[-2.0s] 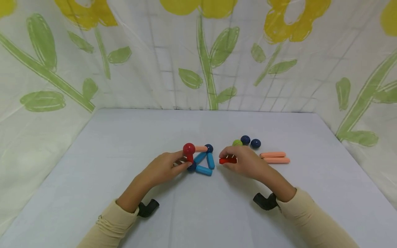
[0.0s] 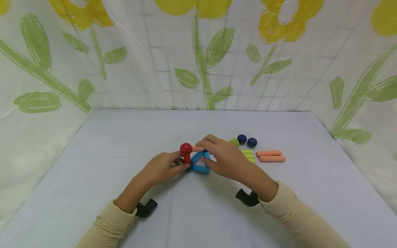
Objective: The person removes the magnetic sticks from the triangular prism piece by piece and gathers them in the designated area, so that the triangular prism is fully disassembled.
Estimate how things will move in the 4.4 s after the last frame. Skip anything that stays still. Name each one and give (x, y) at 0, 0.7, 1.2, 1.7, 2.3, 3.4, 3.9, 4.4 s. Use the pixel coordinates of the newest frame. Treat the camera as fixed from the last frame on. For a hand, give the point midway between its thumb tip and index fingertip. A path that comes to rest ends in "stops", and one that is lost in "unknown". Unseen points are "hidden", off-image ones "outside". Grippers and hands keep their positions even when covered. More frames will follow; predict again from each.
red magnetic ball: (185, 149) (186, 150) (214, 132) (261, 131) (264, 143) stops
short red magnetic stick: (187, 159) (187, 159) (187, 159) (187, 159) (187, 159) (187, 159) (194, 162) (205, 172)
right hand: (197, 155) (180, 151) (208, 133) (256, 130) (258, 142) (190, 158) (190, 165) (201, 176)

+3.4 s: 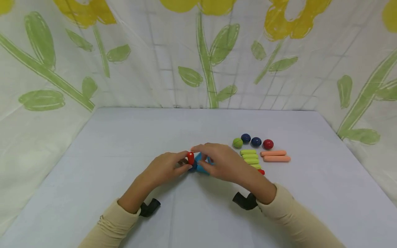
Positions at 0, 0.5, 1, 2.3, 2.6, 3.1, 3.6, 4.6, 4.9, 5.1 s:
short red magnetic stick: (191, 158) (197, 161) (209, 172) (256, 181) (257, 180) hidden hidden (257, 180) stops
long peach magnetic stick: (200, 149) (200, 149) (200, 149) (200, 149) (200, 149) (200, 149) (198, 148) (223, 150) (250, 157) (268, 162)
right hand: (193, 158) (193, 164) (204, 176) (253, 184) (255, 182) (232, 169) (196, 150) (217, 151) (245, 160) (262, 165)

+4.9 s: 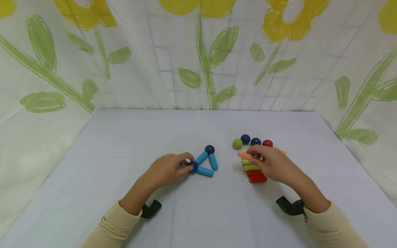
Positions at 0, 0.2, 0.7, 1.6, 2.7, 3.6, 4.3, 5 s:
long peach magnetic stick: (249, 157) (267, 162) (279, 171) hidden (279, 164) stops
short blue magnetic stick: (213, 161) (213, 161) (213, 161) (213, 161) (215, 166) (254, 193) (260, 186) hidden
right hand: (245, 160) (262, 164) (274, 173) (246, 158) (213, 170) (248, 197) (254, 187) (207, 174)

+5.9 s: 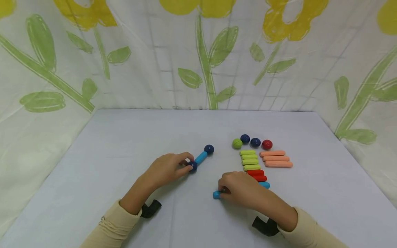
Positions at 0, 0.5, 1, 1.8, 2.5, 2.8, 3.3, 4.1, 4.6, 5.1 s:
short blue magnetic stick: (220, 195) (248, 207) (262, 199) (259, 193) (261, 192) (262, 192) stops
navy magnetic ball: (209, 149) (214, 156) (219, 166) (220, 170) (218, 175) (223, 174) (252, 149) (279, 144) stops
short blue magnetic stick: (201, 158) (204, 163) (207, 170) (207, 174) (207, 176) stops
navy magnetic ball: (192, 167) (193, 169) (193, 173) (193, 177) stops
left hand: (190, 167) (190, 170) (190, 174) (194, 179) stops
right hand: (217, 196) (244, 211) (259, 203) (250, 190) (212, 178) (216, 177) (245, 150) (273, 143) (273, 140) (224, 163)

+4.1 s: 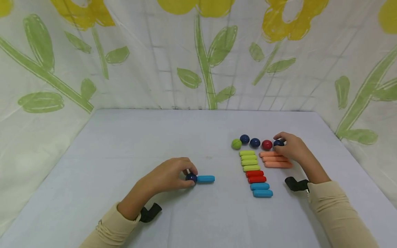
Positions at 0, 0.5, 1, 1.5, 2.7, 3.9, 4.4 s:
short blue magnetic stick: (206, 179) (206, 179) (206, 179) (204, 182) (260, 208) (263, 199) (263, 199)
navy magnetic ball: (192, 179) (191, 179) (192, 179) (191, 180) (191, 178) (230, 172) hidden
right hand: (273, 143) (272, 140) (223, 164) (203, 183) (256, 212) (225, 175) unknown

